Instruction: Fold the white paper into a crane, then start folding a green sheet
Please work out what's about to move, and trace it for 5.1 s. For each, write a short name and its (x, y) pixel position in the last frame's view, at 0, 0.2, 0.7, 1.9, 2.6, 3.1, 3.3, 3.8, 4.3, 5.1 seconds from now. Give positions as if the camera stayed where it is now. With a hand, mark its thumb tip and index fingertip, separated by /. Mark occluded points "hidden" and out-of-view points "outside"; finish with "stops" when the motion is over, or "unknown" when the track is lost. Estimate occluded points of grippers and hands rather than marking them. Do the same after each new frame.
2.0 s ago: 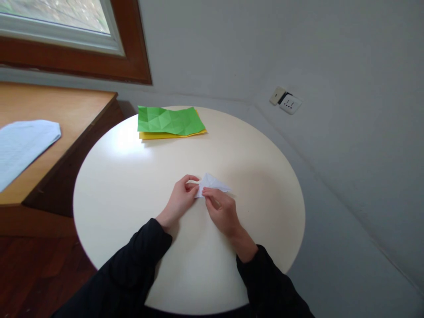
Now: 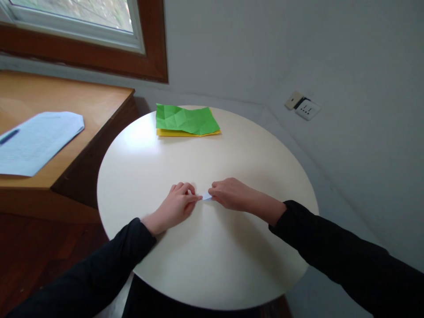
white origami paper: (207, 196) (206, 195) (203, 195) (205, 195) (215, 192) (226, 193) (228, 194) (240, 199) (228, 200) (227, 197)
left hand: (194, 200)/(202, 200) (193, 199)/(200, 200) (195, 196)/(197, 198) (199, 193)/(197, 199) (199, 193)/(198, 195) (218, 200)/(220, 203) (218, 200)/(220, 203) (235, 196)/(231, 199) (235, 194)/(233, 199) (235, 192)/(232, 191)
right hand: (214, 196)/(217, 199) (215, 194)/(216, 199) (213, 196)/(213, 199) (207, 196)/(208, 197) (225, 196)/(221, 195) (232, 202)/(227, 202) (240, 203)/(236, 204) (244, 202)/(242, 205) (247, 201)/(245, 204) (248, 201)/(248, 200)

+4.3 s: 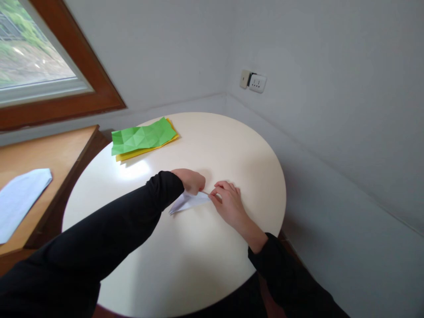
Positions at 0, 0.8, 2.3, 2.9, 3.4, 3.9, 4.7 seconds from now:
white origami paper: (190, 201) (189, 198) (170, 176) (166, 171) (163, 172) stops
left hand: (193, 193)/(195, 198) (196, 191)/(196, 191) (160, 172)/(164, 168) (160, 178)/(166, 177) (161, 179)/(160, 183) (161, 179)/(156, 178) (155, 174)/(155, 167)
right hand: (211, 195)/(211, 198) (210, 195)/(212, 194) (173, 166)/(177, 161) (171, 175)/(172, 175) (171, 179)/(167, 170) (168, 182)/(154, 174) (173, 189)/(154, 189)

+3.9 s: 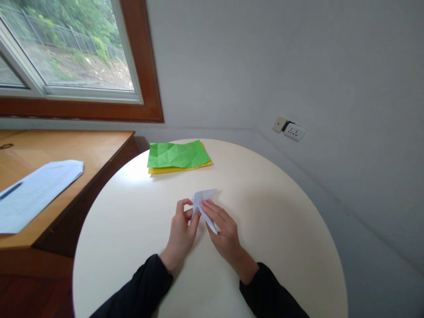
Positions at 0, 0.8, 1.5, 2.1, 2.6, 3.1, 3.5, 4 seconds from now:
white origami paper: (202, 200) (201, 199) (203, 202) (209, 209) (209, 211) (211, 214) (211, 216) (213, 213)
left hand: (200, 211)/(193, 206) (198, 204)/(192, 193) (197, 201)/(195, 190) (204, 211)/(203, 195) (205, 218)/(205, 193) (207, 230)/(212, 198) (207, 235)/(215, 203) (209, 231)/(217, 209)
right hand: (208, 217)/(199, 205) (208, 225)/(190, 220) (213, 215)/(214, 204) (215, 217)/(206, 215) (219, 215)/(211, 214) (223, 212)/(215, 213) (225, 211)/(217, 213) (227, 210)/(217, 212)

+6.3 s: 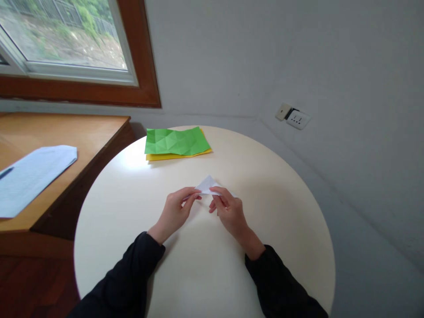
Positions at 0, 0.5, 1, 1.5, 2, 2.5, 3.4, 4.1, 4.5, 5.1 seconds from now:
white origami paper: (209, 186) (208, 187) (214, 184) (209, 187) (200, 185) (202, 186) (200, 195) (200, 206) (197, 221) (216, 202)
left hand: (198, 195)/(203, 194) (199, 197)/(200, 199) (200, 193)/(200, 194) (205, 202)/(203, 185) (194, 194)/(197, 188) (194, 195)/(197, 188) (196, 201)/(198, 204) (201, 215)/(199, 214) (207, 218)/(205, 221) (222, 186)/(218, 191)
right hand: (214, 196)/(209, 191) (211, 197)/(207, 193) (218, 192)/(214, 189) (215, 196)/(209, 190) (214, 194)/(213, 183) (218, 195)/(211, 189) (206, 206)/(197, 202) (210, 206)/(212, 209) (211, 209)/(216, 212) (221, 174)/(230, 175)

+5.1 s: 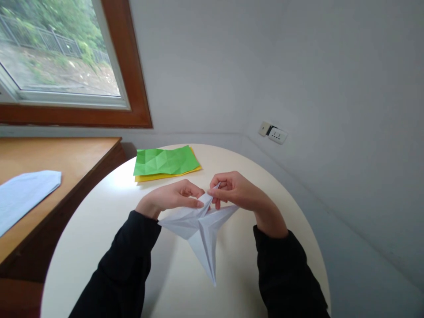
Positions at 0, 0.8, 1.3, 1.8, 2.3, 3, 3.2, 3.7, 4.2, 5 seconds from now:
white origami paper: (201, 224) (203, 222) (203, 217) (200, 176) (200, 165) (204, 171) (204, 171) (208, 170) (207, 171) (202, 169)
left hand: (206, 207)/(204, 213) (208, 207)/(206, 209) (206, 204)/(202, 197) (194, 167)/(180, 170) (192, 161)/(182, 163) (202, 171)/(196, 170) (200, 171)/(195, 168) (202, 171)/(196, 166) stops
right hand: (205, 196)/(214, 195) (206, 196)/(213, 194) (205, 188)/(204, 169) (246, 150)/(236, 146) (212, 174)/(217, 155) (209, 172)/(209, 170) (210, 171)/(210, 170) (212, 166)/(214, 167) (207, 171)/(206, 170) (205, 168)/(205, 166)

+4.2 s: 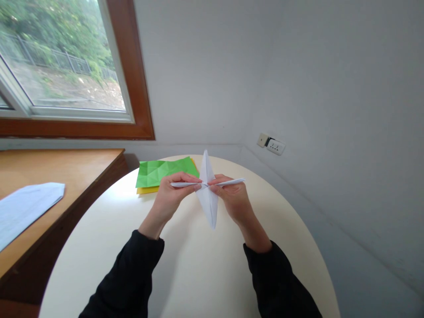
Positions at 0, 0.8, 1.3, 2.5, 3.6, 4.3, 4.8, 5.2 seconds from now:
white origami paper: (207, 185) (203, 184) (203, 184) (199, 197) (192, 198) (187, 200) (196, 183) (197, 183)
left hand: (202, 185)/(198, 185) (202, 183)/(199, 183) (202, 181)/(199, 180) (192, 196)/(191, 189) (177, 187)/(185, 188) (169, 186)/(182, 189) (180, 189)/(182, 191) (193, 195)/(188, 185)
right hand: (208, 186)/(207, 185) (206, 183)/(205, 181) (203, 184)/(204, 183) (207, 195)/(208, 188) (208, 192)/(207, 192) (202, 197)/(205, 199) (209, 192)/(211, 193) (207, 193)/(209, 191)

